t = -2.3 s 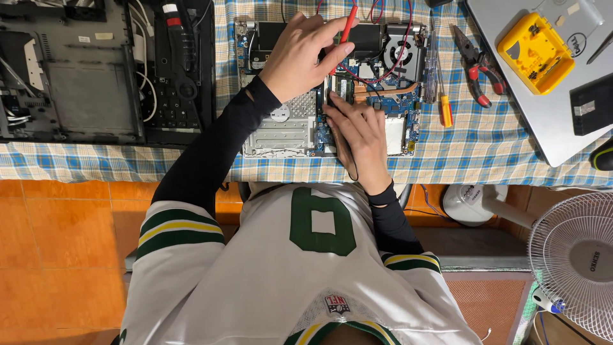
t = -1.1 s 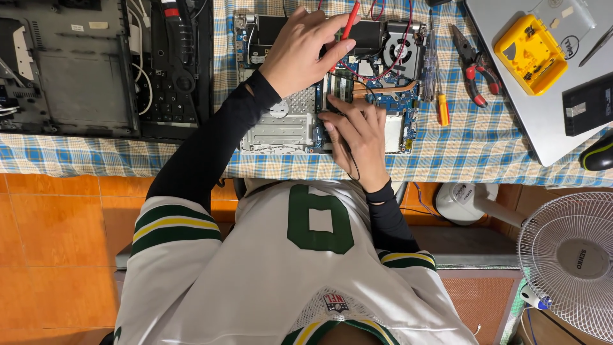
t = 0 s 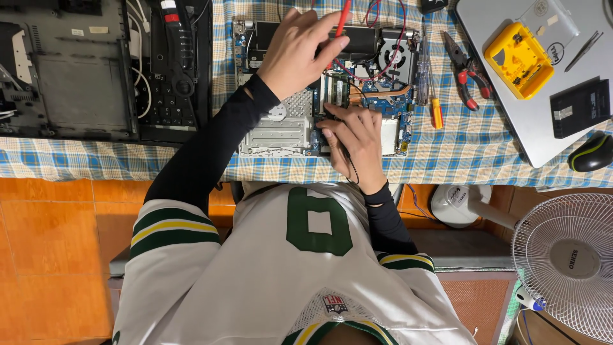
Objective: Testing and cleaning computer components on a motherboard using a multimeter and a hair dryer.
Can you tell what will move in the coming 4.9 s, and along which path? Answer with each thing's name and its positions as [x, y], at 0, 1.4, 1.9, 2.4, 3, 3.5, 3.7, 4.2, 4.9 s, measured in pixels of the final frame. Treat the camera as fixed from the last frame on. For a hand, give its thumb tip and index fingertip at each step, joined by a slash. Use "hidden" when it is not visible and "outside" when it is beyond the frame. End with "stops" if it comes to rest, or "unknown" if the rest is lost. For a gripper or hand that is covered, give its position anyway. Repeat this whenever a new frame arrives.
red multimeter probe: [343, 19] [347, 22] [352, 35] [351, 44] [348, 37] outside [293, 11] [281, 14] outside
black multimeter probe: [338, 142] [338, 151] [344, 140] [350, 141] [351, 144] [358, 102] [362, 83] [314, 86] [314, 86]
green RAM stick: hidden hidden hidden hidden hidden [336, 44] [336, 44] [333, 33] outside
left hand: [343, 44]/[344, 17] [349, 45]/[349, 18] [352, 59]/[354, 35] [351, 63]/[363, 33] [347, 57]/[357, 31] [295, 13]/outside [290, 10]/outside [279, 22]/[297, 20] outside
right hand: [325, 129]/[323, 122] [328, 137]/[324, 129] [327, 131]/[328, 114] [334, 134]/[340, 121] [336, 136]/[340, 126] [426, 98]/[452, 62] [399, 85]/[396, 51] [338, 34]/[348, 12] outside

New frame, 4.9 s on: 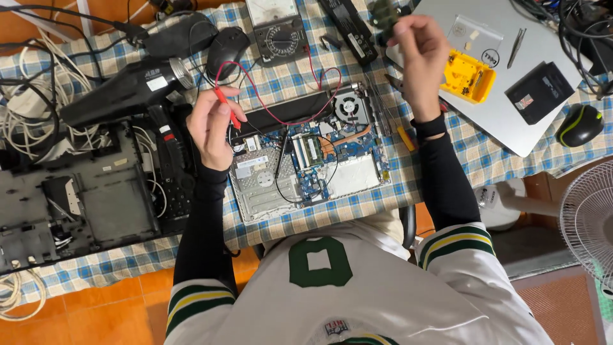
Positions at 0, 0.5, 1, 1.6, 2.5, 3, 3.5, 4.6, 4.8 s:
red multimeter probe: [227, 106] [234, 108] [227, 110] [227, 102] [209, 92] [193, 89] [219, 71] [222, 59] [222, 59]
black multimeter probe: [282, 154] [282, 154] [282, 154] [282, 154] [268, 161] [395, 2] hidden [307, 60] [309, 59]
green RAM stick: [385, 16] [378, 17] [353, 39] [409, 30] [398, 41] stops
left hand: [223, 103]/[235, 93] [228, 104]/[239, 94] [226, 103]/[236, 92] [223, 97]/[233, 87] [214, 91]/[212, 75] [196, 84]/[186, 63] [231, 88]/[194, 59] [275, 101]/[263, 98] [274, 93]/[265, 93]
right hand: [395, 29]/[393, 26] [392, 29]/[389, 28] [368, 45]/[367, 43] [430, 29]/[431, 25] [280, 164]/[272, 157] [398, 21]/[396, 6] [335, 16]/[340, 14] [324, 58]/[313, 53] [337, 99]/[326, 74]

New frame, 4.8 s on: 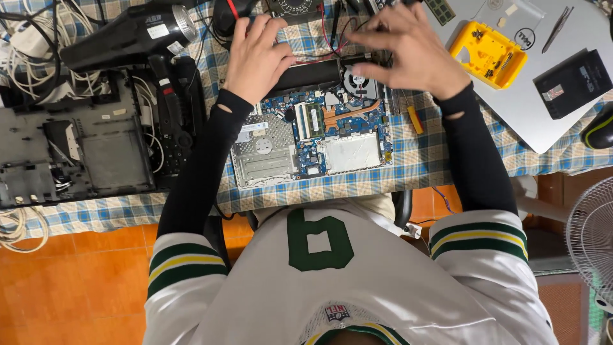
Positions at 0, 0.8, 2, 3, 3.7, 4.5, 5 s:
clear-handled tester screwdriver: [394, 98] hidden [408, 97] [352, 137] [346, 145] stops
left hand: [292, 59]/[282, 57] [298, 81]/[298, 66] [312, 141]/[308, 95] [317, 142]/[307, 100] stops
right hand: [359, 72]/[351, 41] [350, 57]/[353, 53] [408, 107]/[417, 110] [353, 147]/[360, 137] [348, 153]/[350, 145] [348, 154]/[349, 145] [346, 158]/[346, 147]

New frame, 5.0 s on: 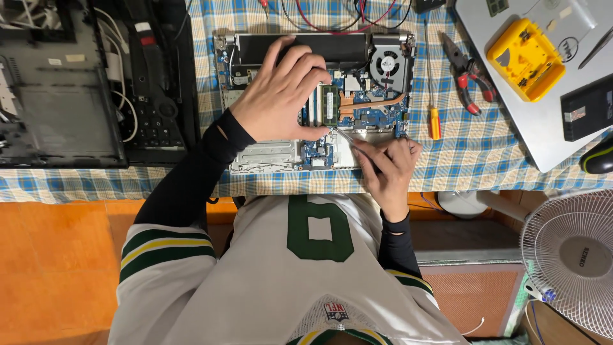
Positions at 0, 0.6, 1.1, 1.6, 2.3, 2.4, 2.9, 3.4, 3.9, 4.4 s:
green RAM stick with white label: [330, 105] [327, 103] [330, 107] [335, 37] [317, 51] [324, 50] [328, 63] [329, 46] [327, 50] [328, 53]
clear-handled tester screwdriver: [355, 143] [441, 73] [410, 51] [431, 67] stops
left hand: [327, 132]/[320, 78] [332, 126]/[320, 73] [328, 139]/[333, 82] [318, 63]/[348, 24] [285, 39]/[317, 37] [291, 41]/[320, 42] [306, 52]/[319, 37] [311, 54]/[310, 43] [309, 63]/[317, 38] [315, 64]/[313, 63]
right hand: [355, 154]/[357, 143] [439, 87]/[446, 69] [419, 56]/[425, 29] [444, 53]/[447, 31] [331, 75]/[348, 41] [330, 78]/[351, 38] [338, 74]/[346, 52] [356, 53]/[350, 58] [348, 62]/[343, 69] [346, 61]/[345, 55]

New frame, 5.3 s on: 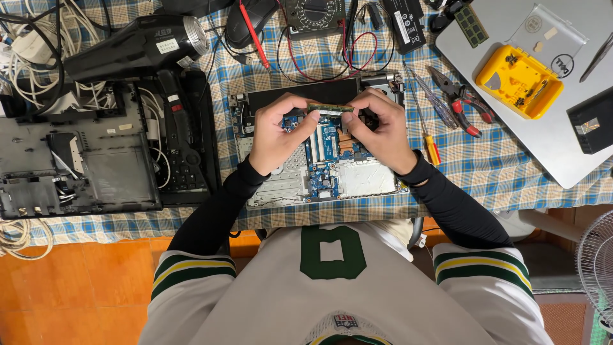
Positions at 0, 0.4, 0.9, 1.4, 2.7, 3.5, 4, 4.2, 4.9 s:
left hand: [317, 115]/[313, 111] [318, 118]/[314, 111] [319, 119]/[316, 109] [318, 120]/[317, 111] [317, 119]/[323, 99] [322, 117]/[321, 106] [331, 120]/[321, 111] [332, 123]/[322, 112] [328, 118]/[328, 101]

